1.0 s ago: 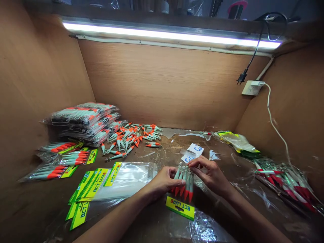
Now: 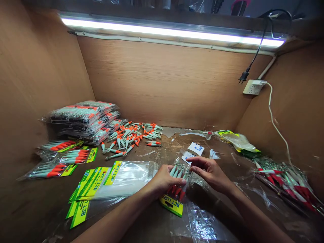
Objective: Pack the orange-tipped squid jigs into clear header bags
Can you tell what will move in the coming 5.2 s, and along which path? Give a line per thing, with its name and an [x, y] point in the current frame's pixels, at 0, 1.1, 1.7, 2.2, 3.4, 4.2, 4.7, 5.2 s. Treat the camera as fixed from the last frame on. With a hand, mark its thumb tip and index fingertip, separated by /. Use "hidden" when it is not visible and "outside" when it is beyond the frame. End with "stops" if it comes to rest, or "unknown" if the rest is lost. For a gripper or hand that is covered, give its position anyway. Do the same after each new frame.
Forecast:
filled clear bag of squid jigs with yellow header: [176, 188] [181, 189] [184, 188] [180, 197] [180, 187] [178, 198] [179, 200] [179, 205]
left hand: [187, 183]/[183, 180] [186, 180]/[180, 179] [187, 177]/[184, 173] [183, 167]/[184, 170] [174, 157]/[174, 156] [179, 170]/[176, 172] [178, 188]/[182, 166] [176, 194]/[183, 179]
right hand: [192, 168]/[187, 160] [192, 168]/[185, 163] [194, 161]/[189, 162] [187, 169]/[186, 172] [221, 143]/[219, 142] [181, 171]/[180, 169] [182, 173]/[179, 174] [192, 189]/[181, 181]

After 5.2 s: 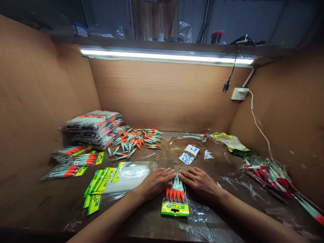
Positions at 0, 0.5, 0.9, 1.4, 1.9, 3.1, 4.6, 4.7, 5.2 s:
filled clear bag of squid jigs with yellow header: [176, 195] [175, 196] [152, 185] [94, 160] stops
white cardboard sleeve with blue lettering: [189, 155] [189, 155] [189, 155] [189, 156] [164, 174] [158, 159] [157, 159] stops
orange-tipped squid jig: hidden hidden hidden [153, 148] [153, 148] [164, 144] [158, 163] stops
orange-tipped squid jig: hidden hidden hidden hidden hidden [149, 144] hidden hidden [159, 152]
left hand: [174, 187]/[179, 175] [173, 178]/[173, 164] [143, 170]/[138, 165] [96, 158]/[93, 150] [155, 185]/[163, 154] [150, 169]/[151, 147] [148, 169]/[149, 149] [149, 168]/[148, 149] [151, 168]/[149, 150]
right hand: [188, 183]/[178, 176] [192, 173]/[185, 169] [190, 176]/[187, 168] [191, 160]/[190, 153] [167, 164]/[164, 163] [167, 145]/[166, 145] [148, 146]/[146, 144] [152, 140]/[149, 137] [162, 151]/[161, 152]

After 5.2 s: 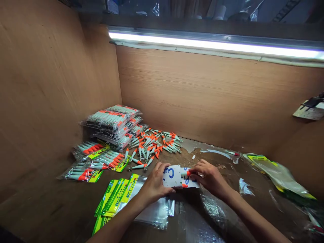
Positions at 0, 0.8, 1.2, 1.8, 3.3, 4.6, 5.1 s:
white cardboard sleeve with blue lettering: [179, 177] [181, 185] [182, 186] [184, 187] [182, 185] hidden [178, 195]
orange-tipped squid jig: [184, 186] [184, 194] [185, 197] [186, 197] [185, 195] hidden hidden
orange-tipped squid jig: [186, 174] [184, 190] [185, 191] [186, 193] [185, 191] hidden hidden
orange-tipped squid jig: hidden hidden hidden [188, 155] [186, 185] hidden hidden
left hand: [174, 192]/[172, 166] [174, 201]/[173, 171] [175, 203]/[173, 171] [174, 205]/[175, 172] [174, 202]/[175, 172] unknown
right hand: [190, 175]/[189, 174] [152, 148]/[148, 149] [153, 153]/[154, 153] [192, 157]/[191, 162] [188, 155]/[183, 149] [146, 168]/[145, 168] [138, 168]/[139, 165]

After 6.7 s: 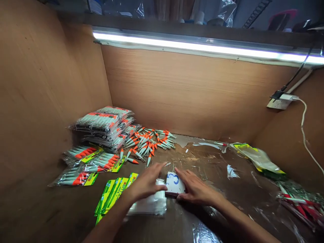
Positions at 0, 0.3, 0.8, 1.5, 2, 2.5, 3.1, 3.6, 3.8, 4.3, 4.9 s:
white cardboard sleeve with blue lettering: [175, 184] [185, 185] [205, 188] [204, 178] [200, 182] [199, 185] [197, 188] [202, 182] [202, 183] [198, 195] [202, 196]
clear bag with yellow header: [147, 188] [160, 194] [180, 193] [170, 194] [168, 197] [169, 200] [169, 207] [172, 203] [172, 203] [172, 207] [178, 194]
orange-tipped squid jig: hidden hidden hidden hidden [196, 173] [195, 175] [192, 179] [198, 173] [198, 174] [192, 185] hidden
orange-tipped squid jig: hidden hidden hidden hidden [196, 178] [197, 180] [194, 183] [199, 177] [199, 178] [194, 190] hidden
orange-tipped squid jig: hidden hidden hidden hidden [197, 182] [198, 185] [195, 188] [201, 182] [201, 182] [195, 194] hidden
orange-tipped squid jig: hidden hidden hidden hidden [198, 187] [198, 189] [196, 193] [201, 186] [201, 188] [197, 199] hidden
orange-tipped squid jig: hidden hidden hidden hidden [198, 191] [200, 194] [198, 198] [202, 191] [203, 192] [199, 206] hidden
left hand: [166, 192]/[168, 167] [153, 182]/[153, 179] [168, 173]/[166, 172] [172, 173]/[170, 181] [172, 179]/[169, 184] [174, 184]/[170, 185] [177, 189]/[171, 190] [179, 182]/[171, 190] [179, 182]/[171, 190] [180, 192]/[180, 183] [198, 199]/[197, 192]

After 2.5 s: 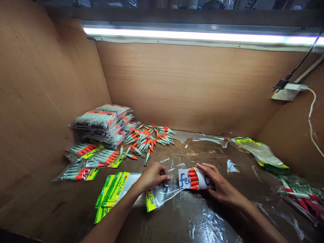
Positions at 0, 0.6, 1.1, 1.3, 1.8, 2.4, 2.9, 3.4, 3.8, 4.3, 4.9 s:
white cardboard sleeve with blue lettering: [196, 179] [194, 182] [198, 177] [199, 178] [193, 189] [198, 190] [197, 190] [193, 189] [191, 188] [195, 186] [200, 186]
clear bag with yellow header: [163, 194] [161, 201] [164, 197] [165, 196] [164, 201] [167, 188] [170, 189] [170, 190] [170, 189] [171, 188] [174, 181]
orange-tipped squid jig: [192, 170] [189, 173] [195, 168] [195, 169] [189, 180] hidden hidden [184, 179] [183, 178] hidden hidden
orange-tipped squid jig: [193, 174] [190, 177] [196, 172] [196, 173] [190, 184] hidden hidden [185, 183] [184, 183] hidden hidden
orange-tipped squid jig: [194, 179] [192, 182] [197, 177] [197, 177] [191, 188] hidden hidden [185, 187] [184, 187] hidden hidden
orange-tipped squid jig: [195, 183] [193, 187] [198, 181] [198, 182] [193, 193] hidden hidden [186, 193] [185, 192] hidden hidden
orange-tipped squid jig: [195, 188] [193, 192] [198, 186] [198, 186] [194, 199] hidden hidden [186, 198] [185, 197] hidden hidden
left hand: [171, 179]/[167, 180] [173, 183]/[168, 184] [175, 176]/[168, 184] [175, 177]/[168, 184] [177, 186]/[177, 177] [193, 193]/[193, 186] [192, 202]/[193, 181] [182, 209]/[183, 177] [177, 205]/[178, 177] [194, 200]/[189, 172] [200, 208]/[199, 172]
right hand: [212, 189]/[198, 167] [211, 193]/[195, 169] [212, 186]/[201, 164] [211, 187]/[201, 164] [213, 200]/[194, 173] [208, 204]/[196, 171] [206, 203]/[196, 170] [202, 203]/[192, 186] [200, 204]/[195, 187] [205, 201]/[194, 174] [201, 198]/[202, 165]

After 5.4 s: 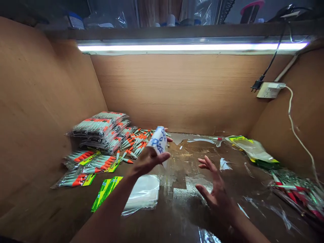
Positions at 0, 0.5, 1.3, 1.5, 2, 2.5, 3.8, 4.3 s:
white cardboard sleeve with blue lettering: [158, 142] [145, 154] [153, 169] [151, 168] [151, 168] [150, 170] [158, 161] [155, 162]
clear bag with yellow header: [164, 169] [159, 178] [160, 203] [157, 199] [158, 198] [165, 205] [162, 187] [158, 186]
left hand: [168, 155]/[169, 142] [147, 158]/[155, 145] [148, 155]/[166, 158] [144, 152]/[164, 155] [145, 152]/[161, 151] [144, 152]/[163, 155] [175, 178]/[173, 157] [172, 177]/[171, 156]
right hand: [198, 183]/[206, 158] [194, 181]/[194, 162] [149, 163]/[151, 146] [150, 167]/[151, 149] [151, 167]/[148, 154] [147, 174]/[146, 154] [153, 162]/[154, 143] [152, 162]/[153, 144]

